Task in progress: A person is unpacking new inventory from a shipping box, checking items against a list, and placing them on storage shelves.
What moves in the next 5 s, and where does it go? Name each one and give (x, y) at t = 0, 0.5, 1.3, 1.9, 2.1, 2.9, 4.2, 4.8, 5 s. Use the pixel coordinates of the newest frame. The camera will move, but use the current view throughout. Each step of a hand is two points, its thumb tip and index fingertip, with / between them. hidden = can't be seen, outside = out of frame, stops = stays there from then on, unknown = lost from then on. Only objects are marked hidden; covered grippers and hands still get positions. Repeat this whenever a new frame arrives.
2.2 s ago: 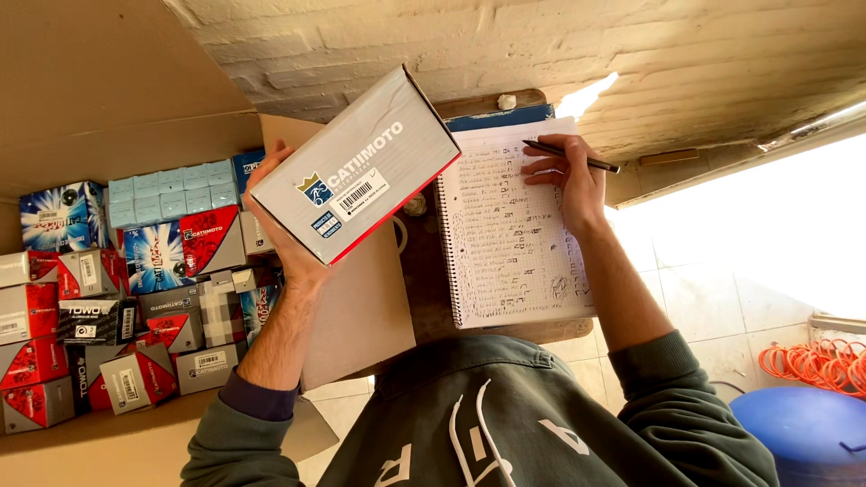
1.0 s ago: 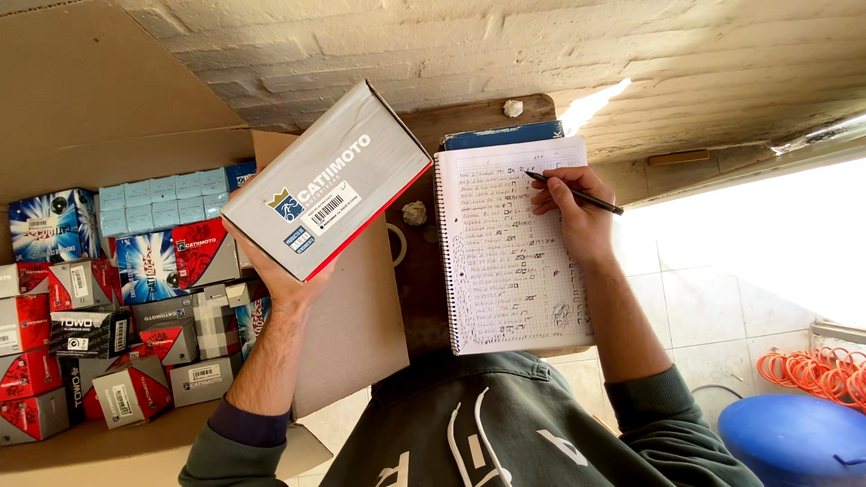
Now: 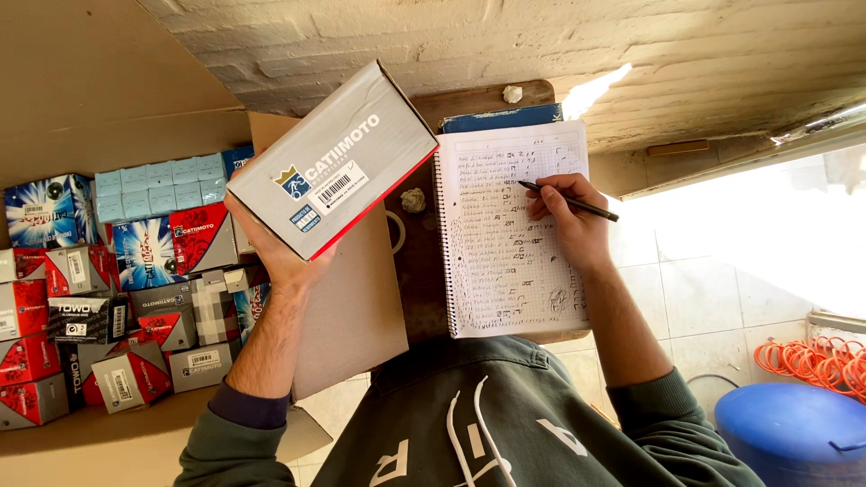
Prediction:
large grey Catiimoto box: (332, 162) (337, 158) (343, 161) (345, 160) (349, 163) (352, 172) (361, 179) stops
black pen: (568, 200) (571, 225) (565, 287) (606, 271) (604, 273) (595, 294) (498, 230) (492, 233) (491, 233)
left hand: (358, 206)/(265, 166) (365, 205)/(267, 160) (368, 203)/(276, 164) (370, 201)/(273, 164) (367, 204)/(276, 165) (371, 216)/(283, 173) (362, 216)/(270, 175) stops
right hand: (544, 187)/(539, 182) (547, 214)/(541, 206) (541, 269)/(538, 261) (554, 269)/(597, 245) (552, 271)/(595, 247) (576, 278)/(565, 268) (464, 226)/(468, 222) stops

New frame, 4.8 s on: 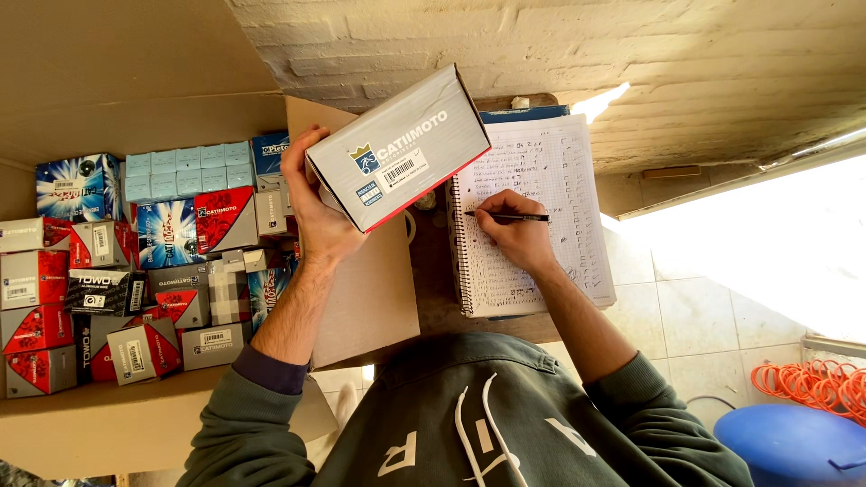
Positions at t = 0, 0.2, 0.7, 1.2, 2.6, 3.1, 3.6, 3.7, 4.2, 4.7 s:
large grey Catiimoto box: (398, 149) (396, 149) (402, 151) (426, 179) outside outside outside outside outside outside
black pen: (507, 215) (507, 215) (542, 213) (503, 233) stops
left hand: (393, 189)/(318, 136) (395, 188)/(317, 135) (396, 192)/(320, 137) (414, 220)/(340, 152) outside outside outside outside outside unknown
right hand: (475, 213)/(479, 209) (474, 213)/(479, 209) (511, 197)/(512, 192) (532, 210)/(538, 172) outside outside outside outside outside unknown

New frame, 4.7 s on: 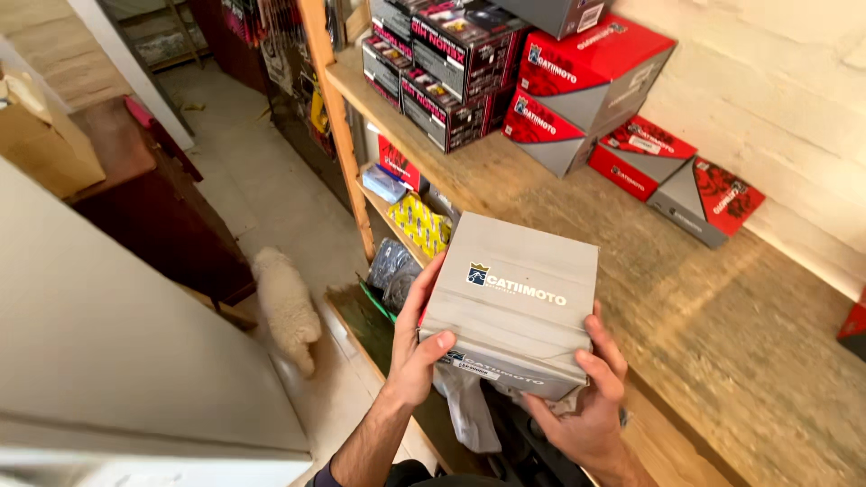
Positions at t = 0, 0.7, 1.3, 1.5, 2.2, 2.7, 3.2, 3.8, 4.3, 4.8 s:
large grey Catiimoto box: (511, 304) (528, 178) (517, 175) (521, 171) (509, 164) hidden hidden hidden hidden hidden
left hand: (450, 334)/(444, 255) (474, 146)/(482, 107) (455, 148)/(450, 127) (458, 145)/(454, 122) (437, 378)/(462, 379) outside outside outside unknown
right hand: (522, 383)/(582, 357) (498, 209)/(543, 174) (482, 186)/(518, 154) (486, 181)/(518, 148) (469, 392)/(469, 385) outside unknown

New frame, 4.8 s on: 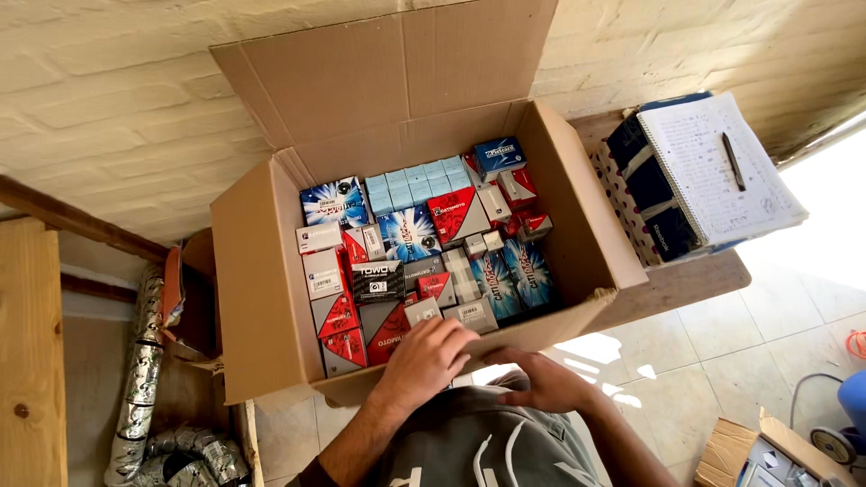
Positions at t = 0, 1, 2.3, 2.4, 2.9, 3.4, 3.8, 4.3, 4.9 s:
left hand: (470, 358)/(473, 334) (432, 222)/(425, 212) (442, 188)/(466, 204) (448, 191)/(470, 207) (433, 193)/(460, 200) (431, 186)/(455, 180) (454, 180)/(422, 162) (446, 207)/(420, 174) (408, 185)/(425, 176)
right hand: (499, 397)/(486, 359) (459, 251)/(425, 201) (460, 251)/(469, 200) (464, 252)/(480, 208) (508, 175)/(502, 132) (463, 184)/(472, 151) (460, 211)/(461, 168) (490, 199)/(457, 166) (495, 160)/(482, 144)

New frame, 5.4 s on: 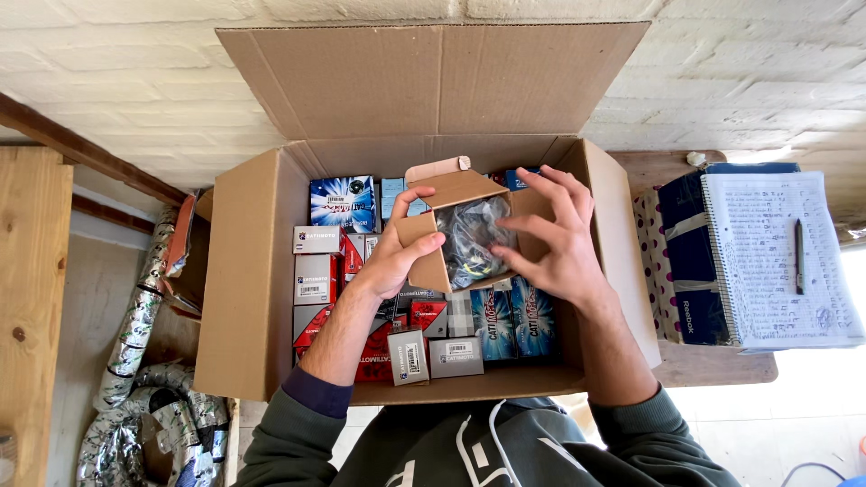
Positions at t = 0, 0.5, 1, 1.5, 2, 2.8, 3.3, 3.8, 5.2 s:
small red and grey Catiimoto box: (471, 241) (464, 240) (456, 238) (472, 245) (473, 243) (460, 259) (471, 285) (466, 268) (448, 231)
left hand: (440, 238)/(428, 193) (437, 240)/(423, 190) (410, 244)/(407, 179) (407, 214)/(423, 170) (453, 239)/(424, 188) (433, 226)/(449, 239) (462, 253)/(472, 248) (447, 239)/(455, 233) (425, 218)/(413, 188)
right hand: (495, 242)/(501, 221) (491, 255)/(486, 232) (484, 252)/(491, 221) (519, 221)/(505, 180) (485, 238)/(497, 188) (498, 229)/(505, 219) (560, 201)/(551, 186) (532, 214)/(526, 199) (475, 258)/(467, 243)

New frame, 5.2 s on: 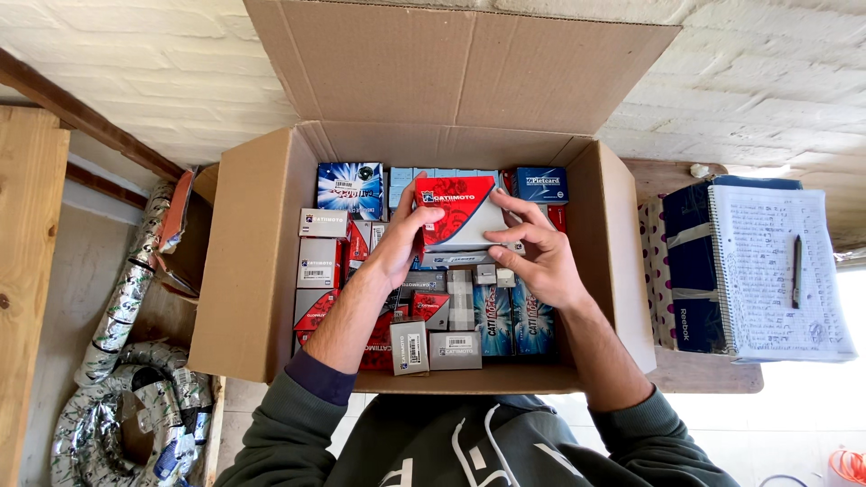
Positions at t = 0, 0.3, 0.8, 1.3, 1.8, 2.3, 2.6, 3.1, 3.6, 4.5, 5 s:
black pen: (797, 271) (797, 271) (797, 271) (797, 271) (797, 271) (808, 278) outside (857, 255) (857, 262) (860, 303) (862, 319)
small red and grey Catiimoto box: (463, 221) (470, 216) (589, 246) (802, 257) (763, 240) (734, 218) (745, 218) (757, 222) (756, 229) stops
left hand: (443, 205)/(429, 176) (463, 223)/(429, 167) (575, 247)/(566, 234) (782, 240)/(778, 265) (749, 215)/(747, 230) (718, 196)/(715, 216) (729, 193)/(725, 212) (744, 196)/(735, 216) (742, 202)/(728, 222) stops
right hand: (488, 249)/(483, 233) (496, 242)/(514, 198) (623, 291)/(648, 229) (798, 288)/(841, 243) (848, 264)/(836, 240) (806, 264)/(811, 272) (836, 235)/(847, 232) (837, 242)/(826, 241) (835, 253)/(825, 249) (838, 292)/(828, 286) (837, 309)/(827, 302)

